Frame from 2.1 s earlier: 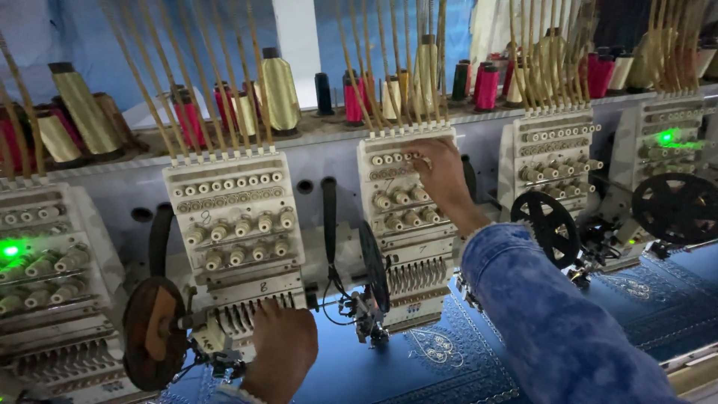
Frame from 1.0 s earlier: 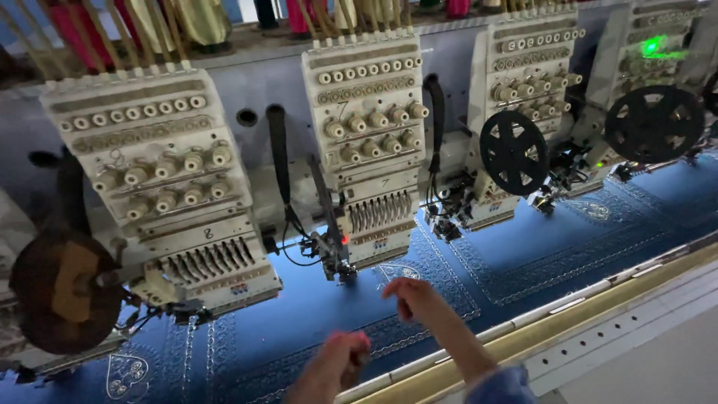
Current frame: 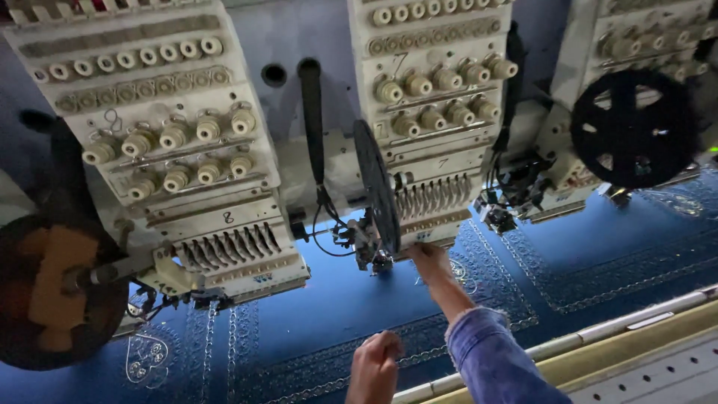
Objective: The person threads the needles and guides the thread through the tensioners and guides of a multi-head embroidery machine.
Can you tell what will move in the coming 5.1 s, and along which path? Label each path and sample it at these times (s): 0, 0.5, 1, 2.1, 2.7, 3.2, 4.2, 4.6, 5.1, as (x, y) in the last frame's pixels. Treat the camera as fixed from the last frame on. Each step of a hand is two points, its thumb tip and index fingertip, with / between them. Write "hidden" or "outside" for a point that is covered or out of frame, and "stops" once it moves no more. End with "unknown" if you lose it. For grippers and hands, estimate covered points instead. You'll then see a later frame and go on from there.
left hand: (392, 351)/(401, 354) (387, 348)/(401, 352) (372, 397)/(376, 372) (360, 324)/(361, 330) (392, 335)/(392, 338) outside unknown
right hand: (410, 248)/(411, 255) (398, 287)/(381, 286) (397, 380)/(400, 381) (442, 283)/(445, 275) (420, 358)/(421, 358) outside unknown

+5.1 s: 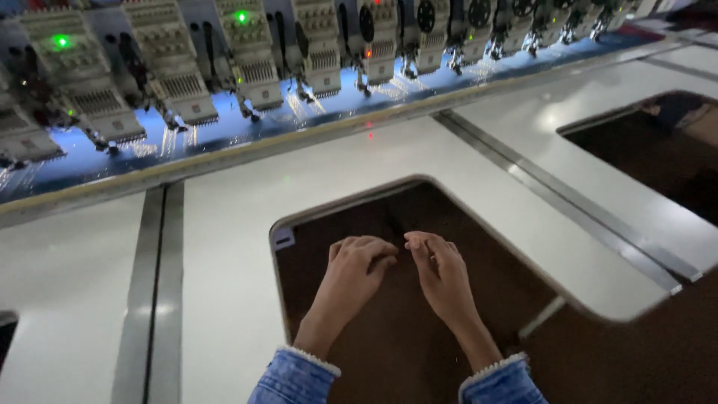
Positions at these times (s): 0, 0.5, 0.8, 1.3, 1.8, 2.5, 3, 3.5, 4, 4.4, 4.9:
left hand: (392, 261)/(398, 256) outside outside outside outside outside outside outside/(249, 361) (368, 159)/(352, 144) (394, 103)/(379, 91) (381, 73)/(369, 62)
right hand: (416, 239)/(406, 236) outside outside outside outside outside outside outside/(340, 390) (386, 175)/(389, 156) (404, 110)/(407, 98) (388, 78)/(389, 70)

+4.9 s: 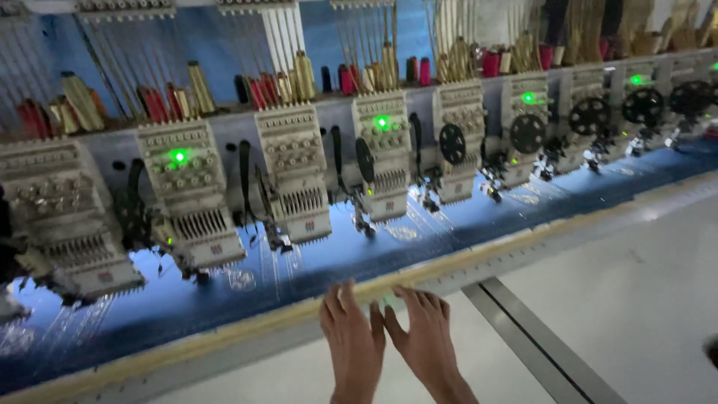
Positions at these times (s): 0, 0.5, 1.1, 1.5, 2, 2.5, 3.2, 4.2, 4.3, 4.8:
thin gold embroidery thread: hidden hidden hidden (389, 200) (394, 195) (388, 182) (389, 184) (392, 209) (392, 208) (391, 215)
left hand: (373, 306)/(350, 282) (378, 242)/(368, 227) (390, 205)/(388, 204) (389, 202)/(385, 198) (390, 200)/(388, 196) (391, 196)/(389, 191) (391, 199)/(389, 191) (389, 204)/(390, 199) (387, 204)/(389, 198) (389, 210)/(386, 204)
right hand: (388, 313)/(392, 291) (388, 243)/(393, 234) (395, 205)/(389, 199) (391, 201)/(385, 199) (400, 190)/(397, 189) (389, 166)/(387, 165) (392, 171)/(390, 170) (397, 210)/(392, 210) (397, 210)/(392, 203) (393, 219)/(385, 204)

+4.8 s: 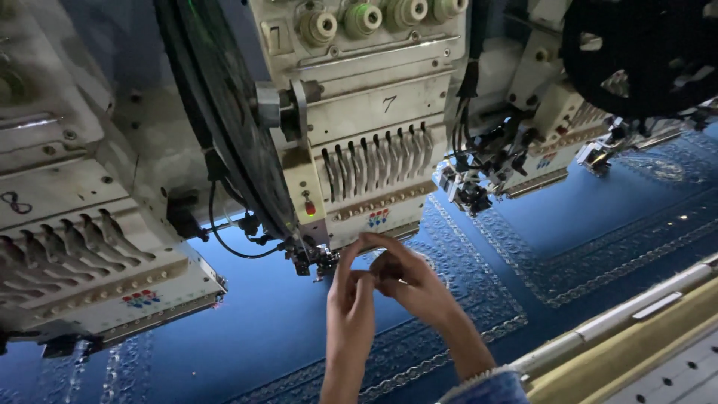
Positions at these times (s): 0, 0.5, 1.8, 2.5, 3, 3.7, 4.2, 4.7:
thin gold embroidery thread: (374, 276) (369, 274) (377, 261) hidden hidden hidden hidden hidden
thin gold thread scrap: hidden hidden hidden hidden hidden (334, 280) (379, 380) (375, 384)
left hand: (368, 269)/(362, 237) (361, 270)/(356, 242) (365, 263)/(357, 227) (394, 348)/(375, 309) (395, 321)/(390, 309) (356, 292)/(359, 302) (374, 375)/(371, 392) outside
right hand: (380, 285)/(358, 239) (369, 278)/(356, 227) (375, 273)/(360, 221) (425, 320)/(435, 283) (426, 352)/(419, 313) (429, 355)/(421, 316) (425, 368)/(412, 326) outside/(377, 378)

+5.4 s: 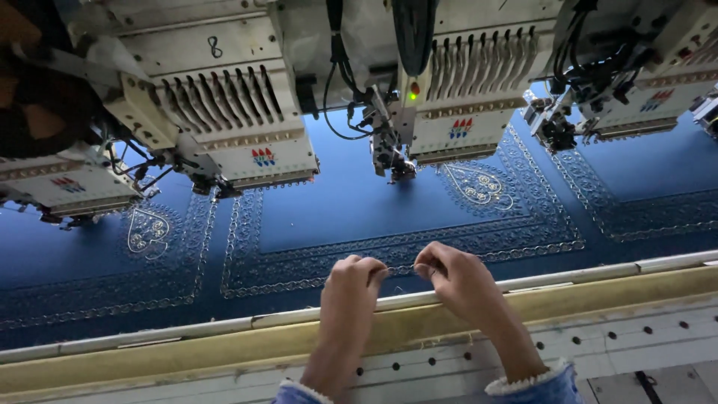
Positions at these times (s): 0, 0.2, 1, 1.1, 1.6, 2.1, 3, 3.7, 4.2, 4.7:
thin gold thread scrap: (402, 267) (405, 271) (418, 270) (427, 261) (445, 252) hidden hidden hidden hidden hidden
left hand: (388, 272)/(386, 272) (386, 288)/(386, 279) (398, 258)/(404, 264) (412, 249)/(416, 256) (426, 245)/(425, 247) (393, 241)/(390, 264) (322, 252)/(330, 261) (317, 246)/(323, 268) (326, 231)/(332, 249) (328, 230)/(334, 245)
right hand: (426, 271)/(419, 272) (430, 270)/(432, 273) (434, 277)/(436, 280) (434, 273)/(431, 268) (468, 258)/(465, 252) (479, 293)/(497, 251) (348, 277)/(360, 245) (382, 179)/(388, 181) (386, 187)/(387, 190) (379, 183)/(377, 187)

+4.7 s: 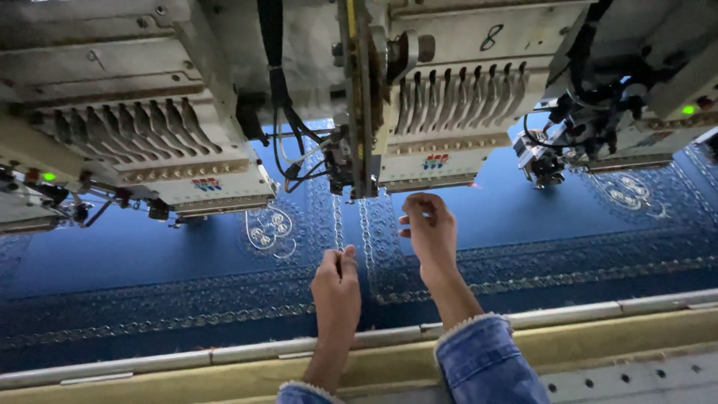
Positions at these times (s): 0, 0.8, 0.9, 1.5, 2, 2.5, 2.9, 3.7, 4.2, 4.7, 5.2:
thin gold embroidery thread: hidden (416, 197) (418, 196) (421, 200) (408, 214) (391, 235) (377, 207) (351, 213) (380, 191) (386, 199) (378, 214)
left hand: (349, 250)/(354, 266) (401, 197)/(409, 198) (406, 193)/(413, 195) (411, 197)/(414, 200) (395, 209)/(393, 210) (381, 226)/(377, 225) (364, 218)/(367, 221) (311, 231)/(314, 232) (365, 205)/(374, 202) (383, 196)/(392, 195) (372, 210)/(387, 223)
right hand: (408, 200)/(405, 203) (425, 189)/(419, 198) (429, 189)/(425, 197) (433, 187)/(435, 199) (417, 204)/(412, 207) (408, 230)/(405, 234) (398, 215)/(394, 190) (396, 220)/(399, 190) (393, 180)/(398, 167) (410, 224)/(403, 220) (411, 105)/(409, 116)

